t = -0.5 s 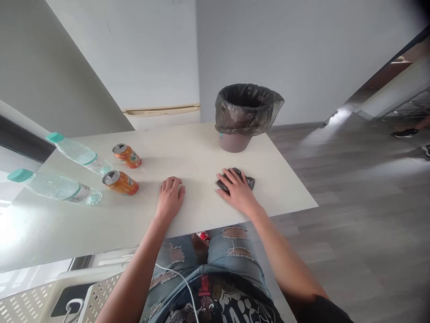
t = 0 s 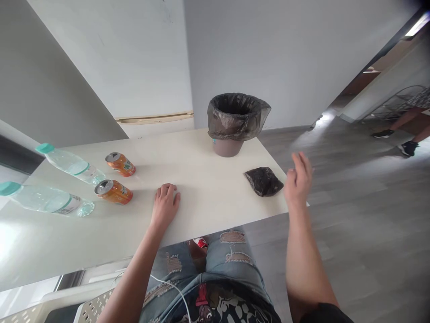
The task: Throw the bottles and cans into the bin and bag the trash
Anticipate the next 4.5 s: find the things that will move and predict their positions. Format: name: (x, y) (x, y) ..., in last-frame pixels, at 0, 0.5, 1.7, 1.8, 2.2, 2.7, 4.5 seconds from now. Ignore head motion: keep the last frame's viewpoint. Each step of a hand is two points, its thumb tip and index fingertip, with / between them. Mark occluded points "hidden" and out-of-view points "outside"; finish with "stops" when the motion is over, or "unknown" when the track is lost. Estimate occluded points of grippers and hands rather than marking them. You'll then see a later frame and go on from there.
small bin with black liner: (232, 124) (232, 124) (232, 124) (232, 124) (225, 126) (213, 134) (178, 155)
clear plastic bottle with teal cap: (48, 200) (48, 200) (48, 200) (48, 200) (48, 200) (48, 200) outside
left hand: (177, 194)/(177, 191) (177, 194)/(178, 191) (176, 195)/(178, 192) (176, 196)/(178, 192) (175, 197)/(177, 194) (179, 199)/(178, 204) (177, 199)/(179, 202)
right hand: (282, 169)/(281, 152) (250, 182)/(245, 170) (246, 173)/(244, 155) (243, 160)/(241, 141) (232, 122)/(230, 118) (221, 131)/(218, 131) outside

